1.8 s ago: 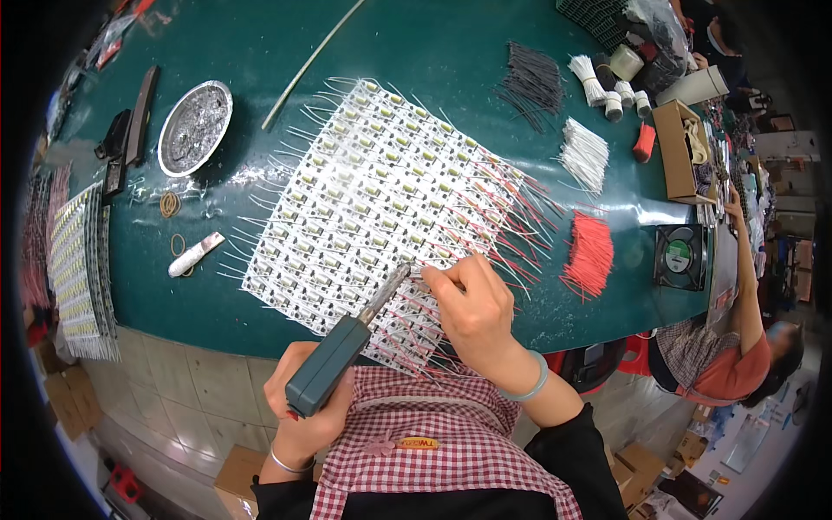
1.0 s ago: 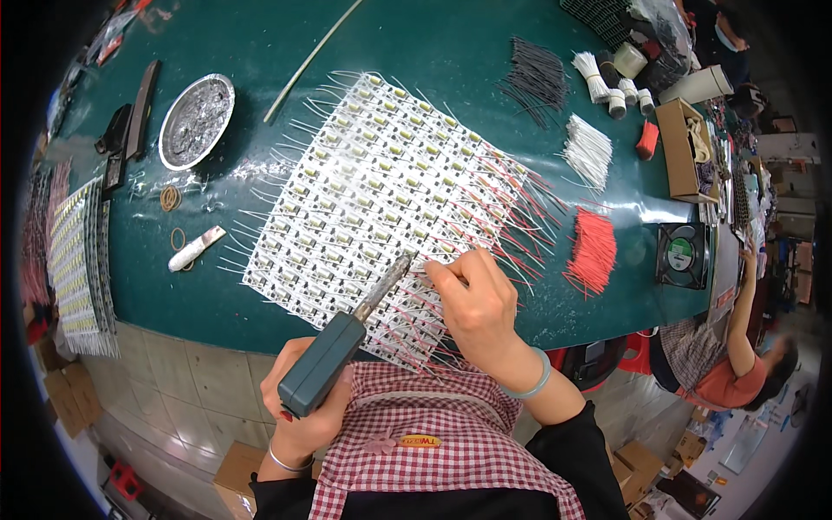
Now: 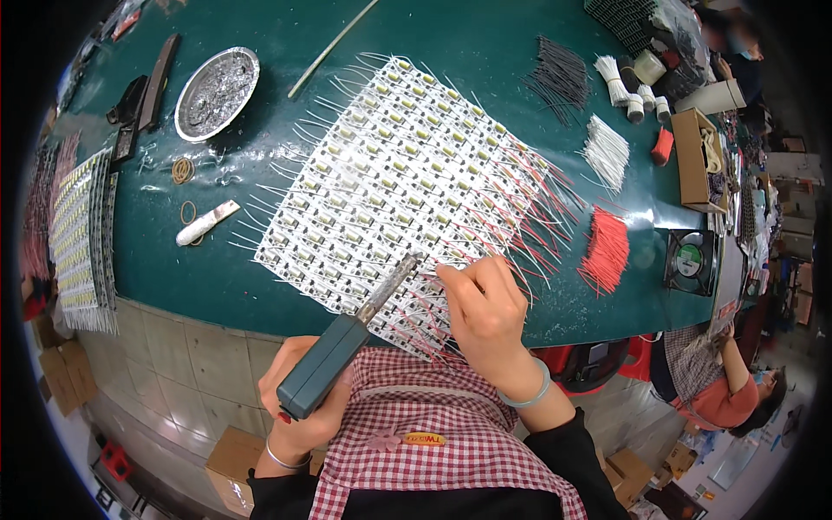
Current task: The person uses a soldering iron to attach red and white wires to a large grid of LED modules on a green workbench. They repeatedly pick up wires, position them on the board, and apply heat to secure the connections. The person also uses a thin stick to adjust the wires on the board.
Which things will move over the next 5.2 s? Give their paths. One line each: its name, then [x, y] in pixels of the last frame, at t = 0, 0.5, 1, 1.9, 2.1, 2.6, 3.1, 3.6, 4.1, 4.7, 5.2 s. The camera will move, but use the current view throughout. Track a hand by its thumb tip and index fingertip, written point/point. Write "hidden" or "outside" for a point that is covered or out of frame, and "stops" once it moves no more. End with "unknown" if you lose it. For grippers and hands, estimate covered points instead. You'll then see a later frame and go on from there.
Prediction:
dark green soldering gun: [337, 348] [347, 345] [337, 347] [327, 358] [331, 358] [337, 357] [333, 359] [328, 362] [322, 372] [332, 373] [295, 365]
left hand: [346, 369]/[337, 349] [350, 368]/[343, 347] [347, 368]/[338, 354] [337, 382]/[327, 364] [338, 382]/[330, 365] [341, 381]/[333, 368] [338, 383]/[332, 370] [338, 384]/[329, 369] [332, 392]/[321, 375] [336, 393]/[329, 382] [301, 389]/[280, 363]
right hand: [453, 283]/[445, 269] [451, 281]/[445, 268] [452, 284]/[444, 267] [442, 304]/[435, 290] [440, 300]/[433, 286] [441, 298]/[434, 284] [437, 298]/[433, 285] [439, 300]/[436, 285] [430, 315]/[423, 300] [434, 315]/[425, 299] [423, 319]/[423, 307]

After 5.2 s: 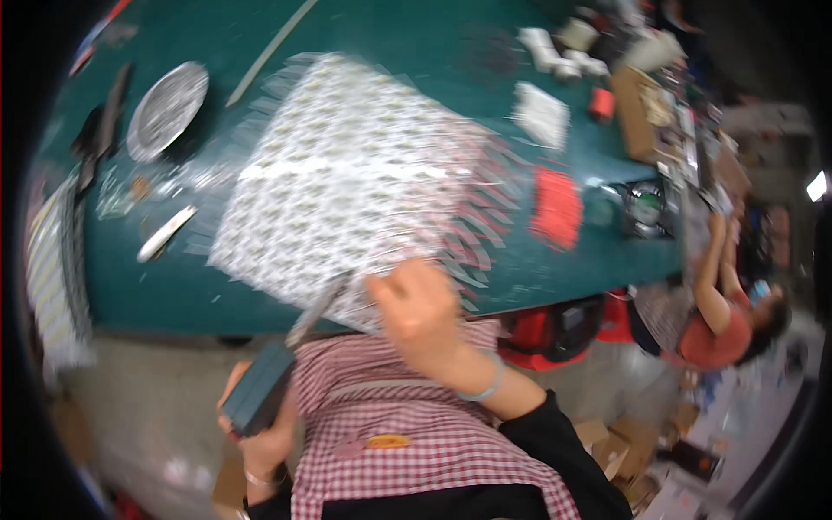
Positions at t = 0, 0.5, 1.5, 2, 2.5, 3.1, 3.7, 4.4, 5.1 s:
dark green soldering gun: [270, 373] [221, 338] [295, 369] [285, 378] [55, 355] [196, 316] [244, 346] [276, 378] [293, 383]
left hand: [280, 396]/[256, 374] [267, 364]/[252, 336] [310, 392]/[296, 376] [295, 392]/[280, 380] [67, 307]/[52, 298] [228, 336]/[210, 315] [280, 382]/[253, 348] [312, 409]/[292, 389] [310, 404]/[295, 389]
right hand: [380, 302]/[378, 289] [361, 298]/[366, 288] [384, 299]/[377, 282] [384, 300]/[376, 282] [384, 294]/[376, 280] [410, 295]/[405, 293] [380, 283]/[375, 280] [388, 303]/[380, 301] [377, 302]/[368, 298]

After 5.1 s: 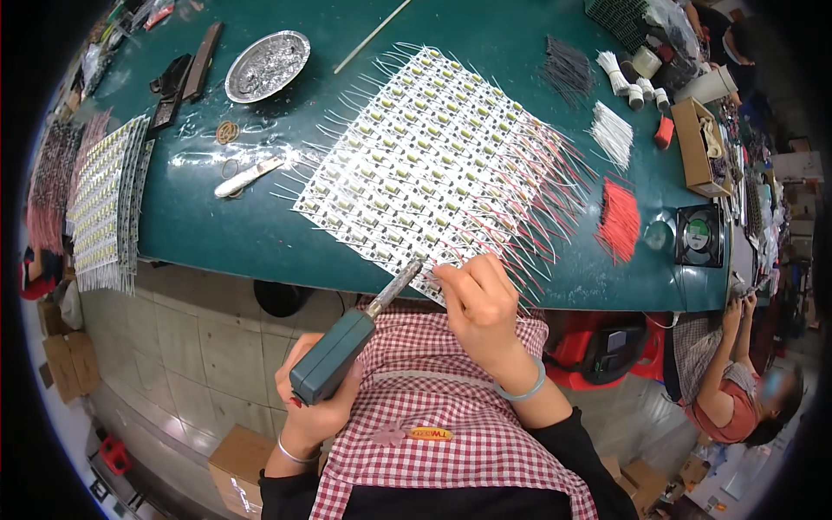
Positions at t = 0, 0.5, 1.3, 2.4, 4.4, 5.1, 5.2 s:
dark green soldering gun: [346, 339] [353, 338] [351, 338] [328, 349] [339, 355] stops
left hand: [357, 365]/[347, 345] [358, 362]/[350, 351] [359, 362]/[351, 349] [344, 377]/[331, 354] [346, 377]/[339, 363] stops
right hand: [448, 278]/[443, 269] [448, 278]/[444, 267] [446, 277]/[443, 268] [464, 314]/[462, 308] [436, 288]/[436, 284] stops

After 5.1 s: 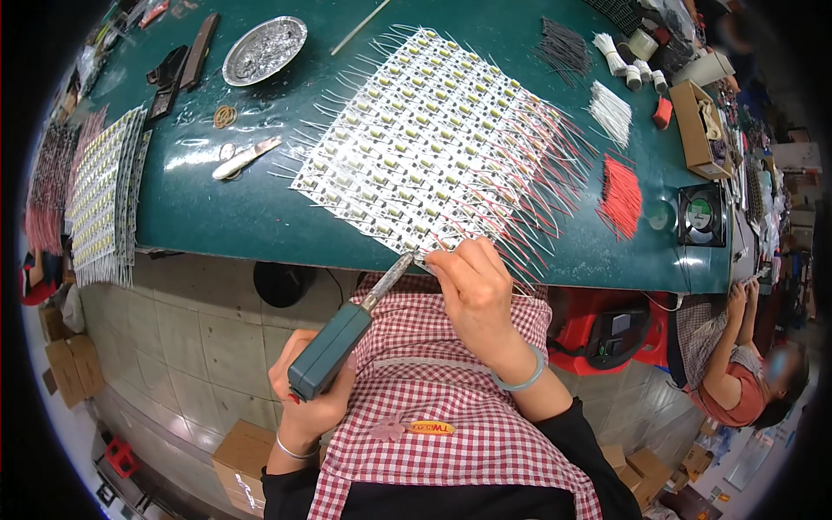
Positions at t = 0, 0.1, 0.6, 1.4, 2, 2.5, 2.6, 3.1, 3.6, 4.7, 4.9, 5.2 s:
dark green soldering gun: [342, 334] [342, 334] [333, 334] [341, 333] [336, 332] [331, 332] [327, 331] [338, 331] [331, 330] [246, 283] [247, 266] [235, 250]
left hand: [348, 360]/[340, 344] [348, 360]/[339, 344] [344, 360]/[334, 342] [348, 357]/[338, 342] [346, 354]/[333, 337] [344, 355]/[333, 340] [342, 357]/[331, 340] [347, 354]/[334, 336] [343, 356]/[333, 340] [277, 305]/[257, 282] [277, 291]/[259, 268] [264, 271]/[241, 253]

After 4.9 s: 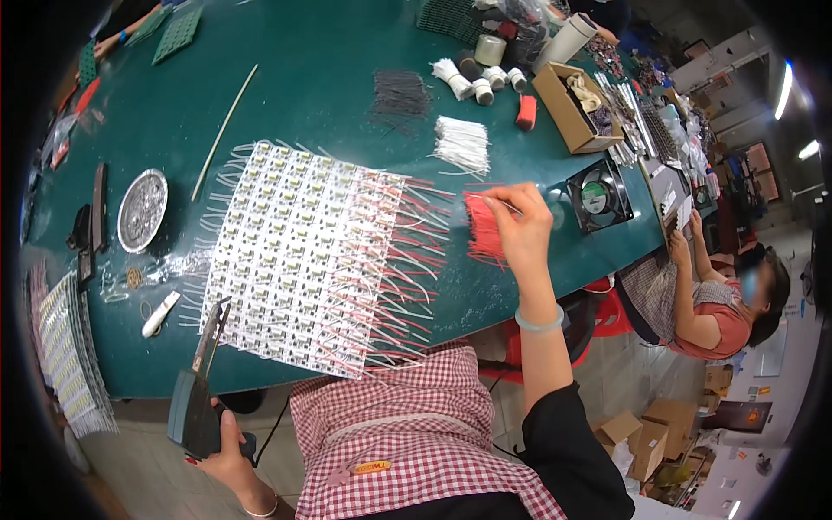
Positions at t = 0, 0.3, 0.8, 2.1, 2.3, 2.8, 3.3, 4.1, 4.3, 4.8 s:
dark green soldering gun: [195, 400] [182, 391] hidden hidden hidden hidden [126, 281] [173, 269] [214, 250] [280, 247]
small bunch of black wires: hidden hidden hidden [383, 80] [382, 80] [377, 99] [375, 103] [380, 147] [381, 161] [361, 185]
left hand: [223, 413]/[204, 399] [208, 402]/[187, 390] [168, 365]/[170, 376] [190, 309]/[184, 307] [188, 311]/[183, 306] [182, 325]/[174, 314] [174, 345]/[165, 329] [215, 293]/[175, 263] [250, 277]/[213, 244] [302, 275]/[275, 251]
right hand: [485, 201]/[486, 193] [466, 173]/[465, 162] [377, 131]/[383, 130] [381, 110]/[380, 102] [375, 127]/[372, 117] [373, 150]/[373, 136] [375, 149]/[369, 133] [391, 152]/[387, 148] [396, 174]/[387, 166] [377, 203]/[367, 184]

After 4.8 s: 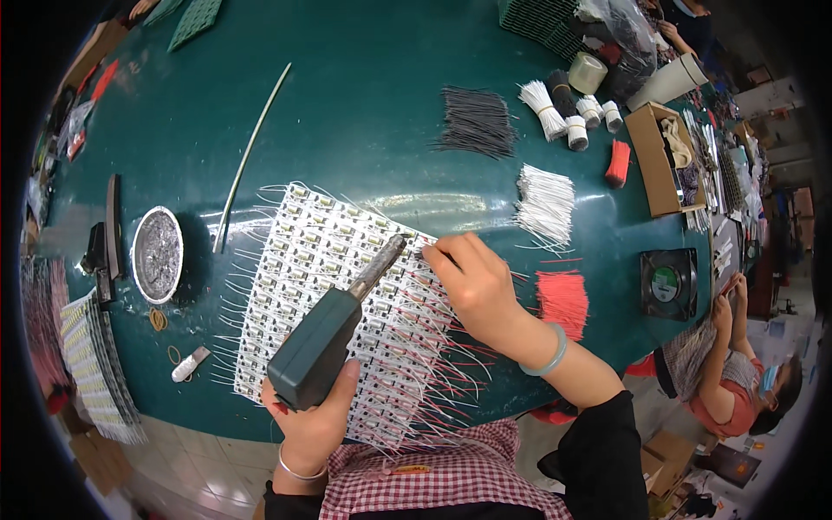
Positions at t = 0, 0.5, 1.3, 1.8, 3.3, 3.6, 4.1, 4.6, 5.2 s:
dark green soldering gun: [328, 330] [350, 327] [364, 326] [350, 332] [198, 360] [312, 357] [352, 348] [357, 347] [349, 348]
small bunch of black wires: [426, 248] [426, 244] [424, 247] [427, 244] [429, 249] [422, 265] stops
left hand: [353, 366]/[322, 335] [365, 359]/[345, 337] [370, 354]/[360, 344] [365, 360]/[353, 346] [241, 380]/[205, 348] [335, 389]/[307, 361] [359, 379]/[347, 362] [363, 377]/[352, 365] [357, 381]/[345, 365]

